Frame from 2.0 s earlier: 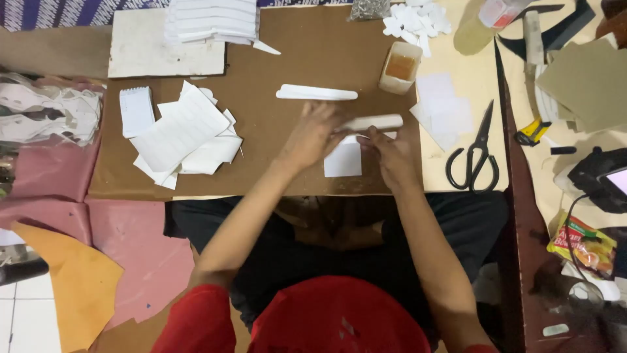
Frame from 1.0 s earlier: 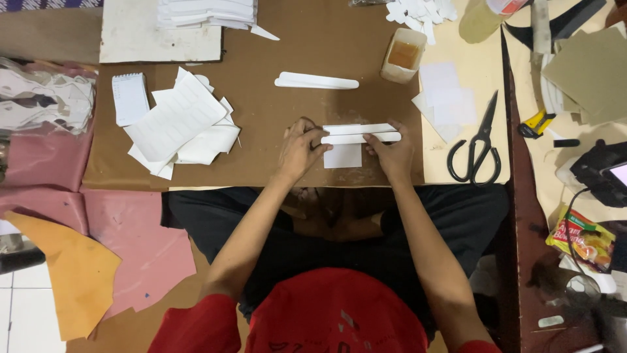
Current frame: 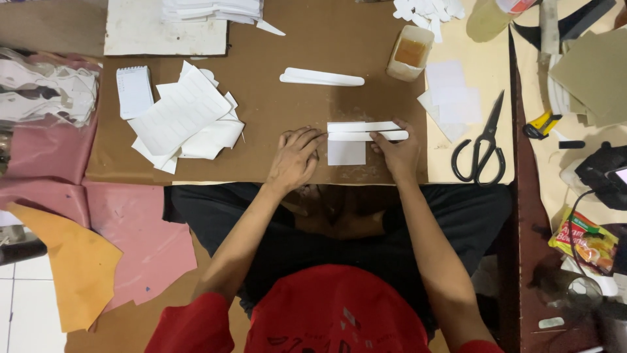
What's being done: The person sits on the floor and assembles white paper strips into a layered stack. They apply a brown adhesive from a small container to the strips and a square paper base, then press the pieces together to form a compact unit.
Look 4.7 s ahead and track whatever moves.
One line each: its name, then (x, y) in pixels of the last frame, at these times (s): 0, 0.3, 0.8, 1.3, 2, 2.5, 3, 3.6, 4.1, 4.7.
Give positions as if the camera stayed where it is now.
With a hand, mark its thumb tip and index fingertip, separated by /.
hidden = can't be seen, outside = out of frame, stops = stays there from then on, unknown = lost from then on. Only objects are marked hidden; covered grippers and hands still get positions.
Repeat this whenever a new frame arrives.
white paper strip: (367, 135) (366, 135) (366, 135) (367, 135) (366, 137) (367, 136) (362, 136) (365, 136) (355, 131) (355, 131)
white paper strip: hidden hidden hidden hidden hidden hidden hidden hidden (341, 81) (350, 108)
left hand: (313, 152)/(328, 136) (317, 153)/(330, 140) (319, 151)/(328, 138) (314, 152)/(325, 139) (324, 152)/(333, 143) (324, 152)/(331, 144) (324, 152)/(330, 143) (315, 123)/(319, 119) (332, 84)/(335, 78) (356, 125)/(349, 125)
right hand: (373, 135)/(395, 123) (373, 135)/(394, 123) (375, 134)/(396, 123) (376, 135)/(398, 122) (374, 135)/(403, 118) (385, 132)/(428, 104) (347, 133)/(391, 96) (366, 129)/(402, 100) (396, 136)/(420, 123) (359, 141)/(396, 102)

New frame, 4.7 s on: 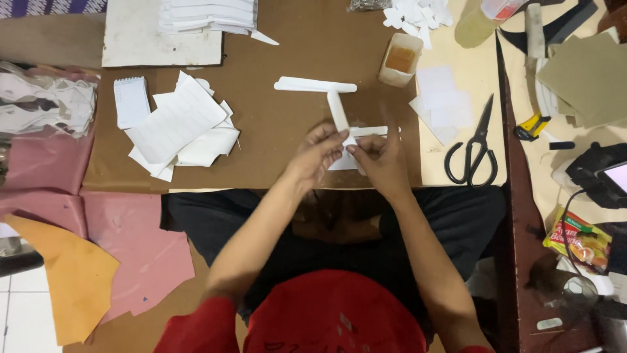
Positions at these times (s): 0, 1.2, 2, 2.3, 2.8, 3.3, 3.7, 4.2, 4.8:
white paper strip: (340, 118) (340, 151) (342, 155) (342, 155) (341, 155) (343, 155) (344, 153) (344, 153) (352, 155)
left hand: (347, 134)/(340, 134) (303, 163)/(313, 158) (311, 166)/(320, 155) (324, 174)/(329, 157) (322, 170)/(326, 156) stops
right hand: (350, 150)/(385, 111) (351, 148)/(352, 119) (355, 152)/(355, 124) (354, 153)/(356, 124) (354, 153)/(356, 126) (356, 155)/(360, 128) (361, 153)/(368, 125) (361, 153)/(369, 122) (327, 148)/(350, 106)

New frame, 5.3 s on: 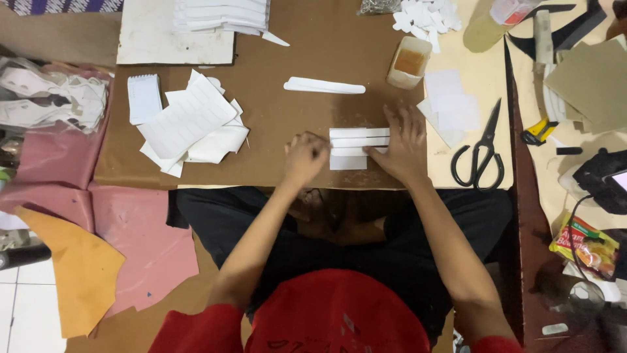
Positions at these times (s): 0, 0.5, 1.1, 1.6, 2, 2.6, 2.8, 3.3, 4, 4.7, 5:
white paper strip: hidden (339, 86) (350, 109) (357, 170) (354, 165) (352, 161) (353, 160) (354, 160) (356, 160) (357, 160) (368, 160)
left hand: (329, 151)/(326, 149) (332, 89)/(335, 83) (353, 101)/(349, 93) (341, 163)/(339, 166) (333, 168)/(329, 165) (326, 166)/(325, 164) (325, 166)/(323, 165) (319, 172)/(329, 160) (325, 174)/(335, 161) stops
right hand: (363, 148)/(386, 108) (391, 138)/(407, 120) (381, 126)/(409, 98) (366, 170)/(358, 146) (365, 166)/(359, 142) (362, 159)/(366, 138) (363, 160)/(366, 138) (365, 158)/(367, 137) (368, 160)/(372, 138) (368, 161)/(373, 140) (337, 160)/(353, 119)

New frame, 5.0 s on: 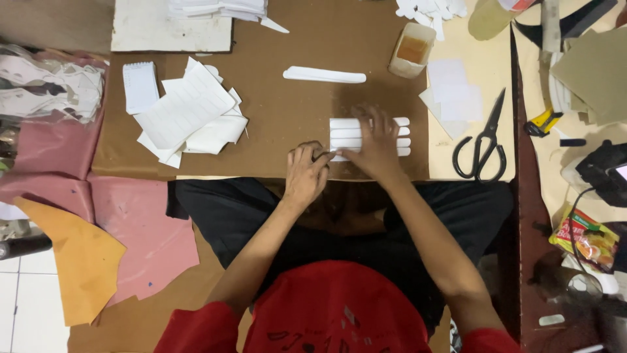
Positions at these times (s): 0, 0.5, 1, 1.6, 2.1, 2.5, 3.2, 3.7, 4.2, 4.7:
white paper strip: (353, 133) (353, 133) (372, 136) (396, 137) (400, 99) (355, 135) (354, 128) stops
white paper strip: (351, 143) (351, 143) (370, 144) (390, 145) (372, 90) (343, 135) stops
white paper strip: (368, 152) (359, 153) (366, 153) (386, 155) (353, 91) (334, 136) stops
square paper base with strip: (341, 157) (341, 157) (349, 155) (367, 145) (395, 122) (350, 158) (343, 159) stops
left hand: (325, 165)/(335, 155) (324, 163)/(334, 155) (331, 135)/(325, 132) (352, 126)/(346, 128) (355, 116)/(364, 100) (353, 175)/(353, 169) (342, 170)/(343, 143) (354, 171)/(351, 140) (358, 183)/(350, 140) (365, 175)/(352, 140)
right hand: (336, 152)/(354, 110) (365, 147)/(397, 112) (374, 143)/(395, 116) (402, 151)/(421, 140) (399, 157)/(416, 144) (362, 157)/(372, 140) (354, 167)/(360, 147) (356, 171)/(353, 145) (432, 114)/(456, 89) (432, 110)/(470, 86)

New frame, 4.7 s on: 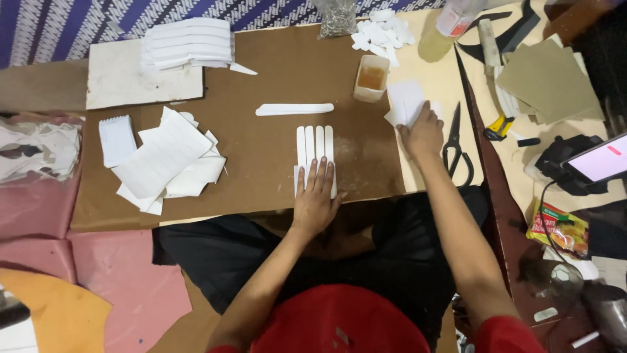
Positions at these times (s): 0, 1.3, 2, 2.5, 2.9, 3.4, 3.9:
white paper square: (423, 111) (360, 157) (363, 163) (364, 165) (362, 156) stops
left hand: (347, 194)/(330, 164) (356, 149)/(338, 141) (371, 182)/(371, 154) (374, 183)/(370, 152) (368, 174)/(367, 149) (371, 172)/(365, 146) (372, 172)/(361, 152)
right hand: (400, 128)/(428, 103) (375, 169)/(393, 153) (386, 159)/(402, 139) (357, 94)/(373, 83) (375, 84)/(380, 87) (382, 149)/(369, 138) (384, 157)/(374, 145)

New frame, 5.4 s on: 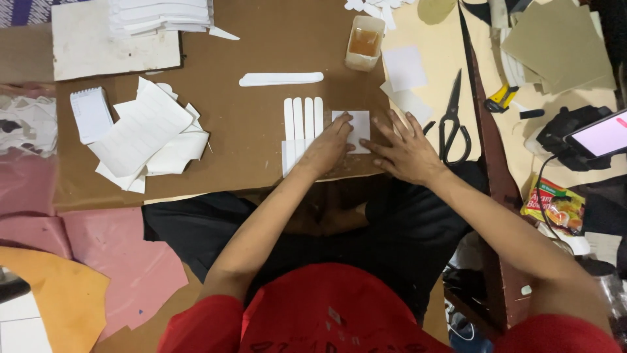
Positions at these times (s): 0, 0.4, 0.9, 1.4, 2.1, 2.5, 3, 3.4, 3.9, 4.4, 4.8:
left hand: (352, 147)/(349, 128) (352, 147)/(348, 128) (352, 148)/(349, 129) (351, 148)/(348, 129) (351, 146)/(348, 127) (346, 145)/(346, 125) (272, 125)/(277, 116) stops
right hand: (373, 161)/(363, 144) (368, 170)/(367, 154) (372, 138)/(369, 121) (371, 157)/(365, 143) (382, 118)/(383, 103) (355, 42)/(366, 26) (366, 41)/(372, 45) (344, 111)/(343, 104) (350, 125)/(341, 109) (352, 130)/(341, 123) (353, 155)/(339, 141)

